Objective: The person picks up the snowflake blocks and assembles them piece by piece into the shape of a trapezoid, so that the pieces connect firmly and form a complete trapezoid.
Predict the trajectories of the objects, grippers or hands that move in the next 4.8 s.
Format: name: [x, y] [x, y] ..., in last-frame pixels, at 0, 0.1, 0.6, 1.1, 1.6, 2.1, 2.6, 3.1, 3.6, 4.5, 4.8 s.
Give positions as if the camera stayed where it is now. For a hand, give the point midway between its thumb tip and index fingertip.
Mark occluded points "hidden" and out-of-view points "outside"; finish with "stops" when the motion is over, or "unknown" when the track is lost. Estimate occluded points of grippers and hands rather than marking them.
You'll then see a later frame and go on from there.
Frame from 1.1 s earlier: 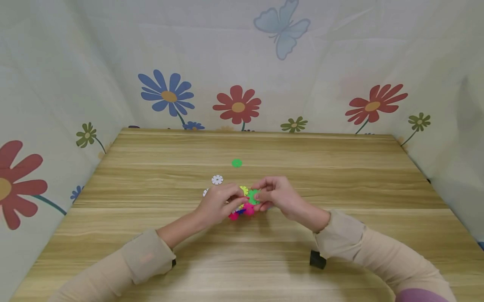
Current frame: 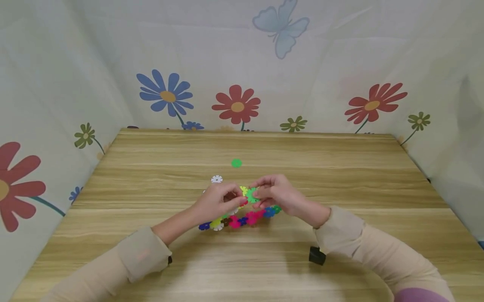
light green snowflake block: [253, 195] [253, 194] [255, 193] [255, 198] [255, 199] [255, 199] [254, 199] [257, 199] [258, 204] [258, 201] [255, 200]
left hand: [240, 200] [240, 200] [240, 198] [242, 199] [241, 198] [242, 200] [242, 198] [245, 199] [247, 202] stops
right hand: [247, 189] [248, 189] [252, 193] [250, 196] [247, 198] [246, 198] [246, 197] [250, 196] [250, 199] [249, 195] [249, 192]

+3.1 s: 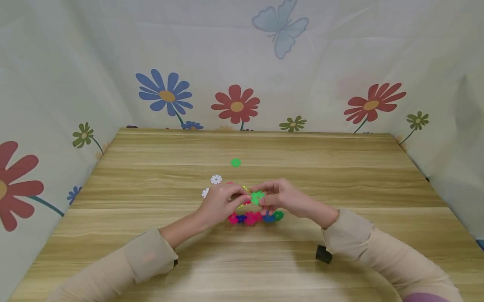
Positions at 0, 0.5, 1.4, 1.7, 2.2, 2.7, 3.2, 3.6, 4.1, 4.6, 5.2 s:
multicolored snowflake block chain: [236, 218] [239, 220] [238, 219] [241, 219] [219, 225] [209, 222] [209, 222] [215, 220] [223, 216] stops
light green snowflake block: [257, 198] [258, 203] [257, 200] [254, 199] [240, 203] [228, 199] [228, 197] [232, 196] [239, 195] [241, 197] [242, 199]
yellow snowflake block: hidden hidden hidden hidden hidden [237, 203] [240, 203] [251, 196] [254, 191] [253, 193] [252, 196]
left hand: [245, 199] [247, 202] [247, 200] [250, 199] [234, 204] [224, 200] [223, 198] [228, 196] [234, 196] stops
right hand: [250, 195] [250, 198] [248, 195] [248, 191] [245, 189] [232, 199] [236, 202] [249, 193] [251, 189] [250, 191] [249, 195]

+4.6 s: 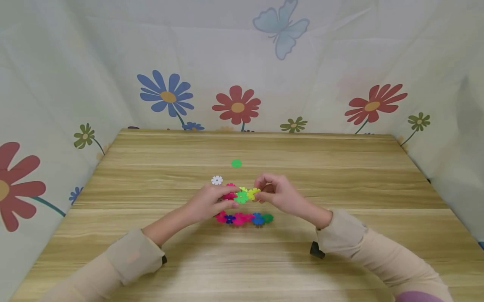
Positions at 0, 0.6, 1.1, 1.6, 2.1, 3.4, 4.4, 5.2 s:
multicolored snowflake block chain: [225, 218] [224, 220] [225, 218] [205, 220] [198, 216] [203, 215] [224, 210] [229, 210]
light green snowflake block: [241, 198] [243, 200] [239, 195] [220, 191] [213, 186] [218, 189] [229, 195] [233, 194]
yellow snowflake block: [253, 194] [253, 197] [246, 192] [228, 188] [221, 184] [227, 186] [239, 190] [241, 189]
light green snowflake block: [237, 164] [237, 164] [237, 164] [237, 164] [237, 163] [253, 179] [251, 181] [249, 184]
left hand: [236, 197] [237, 200] [239, 195] [221, 190] [213, 185] [220, 188] [231, 193] [234, 192]
right hand: [250, 192] [249, 196] [243, 190] [241, 170] [233, 165] [247, 178] stops

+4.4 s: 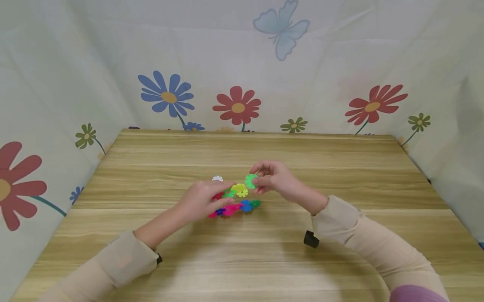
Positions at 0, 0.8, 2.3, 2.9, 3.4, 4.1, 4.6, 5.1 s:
multicolored snowflake block chain: [224, 210] [229, 210] [210, 221] [210, 221] [209, 221] [211, 220] stops
light green snowflake block: [229, 195] [233, 194] [211, 197] [210, 195] [210, 195] [218, 194] stops
yellow snowflake block: [239, 190] [241, 190] [217, 193] [215, 191] [216, 190] [225, 189] stops
light green snowflake block: [251, 181] [248, 185] [227, 188] [225, 186] [225, 184] [236, 185] stops
yellow snowflake block: [243, 194] [243, 194] [243, 194] [242, 192] [249, 189] [253, 175] [249, 180] [244, 183]
left hand: [231, 193] [234, 192] [218, 193] [217, 191] [218, 189] [226, 189] [227, 190] [234, 188]
right hand: [246, 178] [244, 180] [241, 184] [237, 191] [244, 189] [248, 173] [243, 178] [240, 181]

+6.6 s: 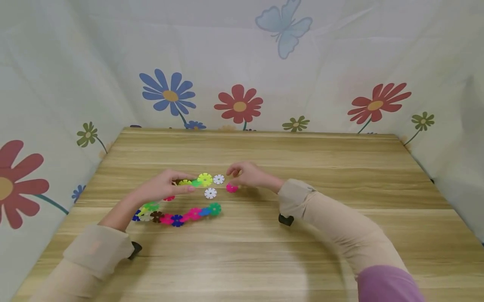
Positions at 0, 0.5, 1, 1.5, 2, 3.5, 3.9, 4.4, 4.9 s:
multicolored snowflake block chain: [170, 217] [169, 217] [173, 219] [185, 220] [208, 223] [255, 225] stops
light green snowflake block: hidden hidden hidden hidden [202, 199] [242, 207] stops
yellow snowflake block: [185, 183] [185, 182] [184, 184] [191, 184] [207, 192] [239, 199] stops
light green snowflake block: [196, 183] [195, 182] [193, 179] [199, 177] [211, 182] [237, 189] hidden hidden hidden
yellow snowflake block: [205, 180] [204, 178] [200, 174] [205, 170] [215, 173] [233, 180] stops
white snowflake block: [219, 179] [218, 178] [224, 179] [238, 178] [256, 170] [246, 180] [245, 183] stops
left hand: [194, 183] [193, 182] [191, 180] [197, 177] [210, 183] [234, 178] stops
right hand: [223, 178] [216, 177] [221, 179] [238, 177] [254, 170] [245, 180] [243, 185] [243, 186] [239, 186]

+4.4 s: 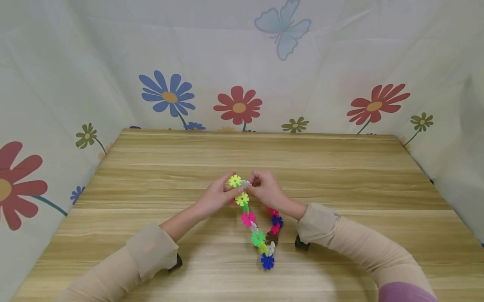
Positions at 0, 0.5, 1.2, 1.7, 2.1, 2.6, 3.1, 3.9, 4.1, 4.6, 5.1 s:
multicolored snowflake block chain: [259, 226] [257, 228] [232, 232] [229, 232] [229, 232] [231, 229] [243, 219] [249, 217] stops
light green snowflake block: [246, 208] [244, 210] [219, 213] [215, 213] [215, 213] [218, 208] [229, 201] [235, 200] [235, 201] stops
yellow snowflake block: [242, 199] [241, 201] [218, 202] [214, 202] [214, 202] [218, 198] [227, 192] [231, 191] stops
light green snowflake block: hidden hidden [218, 192] [214, 192] [214, 192] [219, 187] [224, 183] [228, 182] [229, 182] stops
yellow snowflake block: [235, 181] [234, 181] [217, 182] [214, 184] [214, 182] [215, 178] [221, 173] [224, 172] [225, 172] [227, 175] [227, 176]
white snowflake block: [245, 184] [243, 185] [225, 189] [222, 190] [222, 189] [224, 184] [231, 178] [234, 176] [235, 176] [237, 179] [237, 180]
pink snowflake block: [234, 190] [234, 190] [234, 190] [236, 192] [238, 191] [244, 180] [248, 172] [243, 181] stops
left hand: [235, 179] [235, 181] [217, 181] [214, 182] [214, 182] [216, 179] [222, 173] [226, 172] [226, 172] [228, 173] [229, 177]
right hand: [243, 187] [238, 187] [235, 186] [230, 190] [231, 190] [240, 178] [244, 171] [239, 178] stops

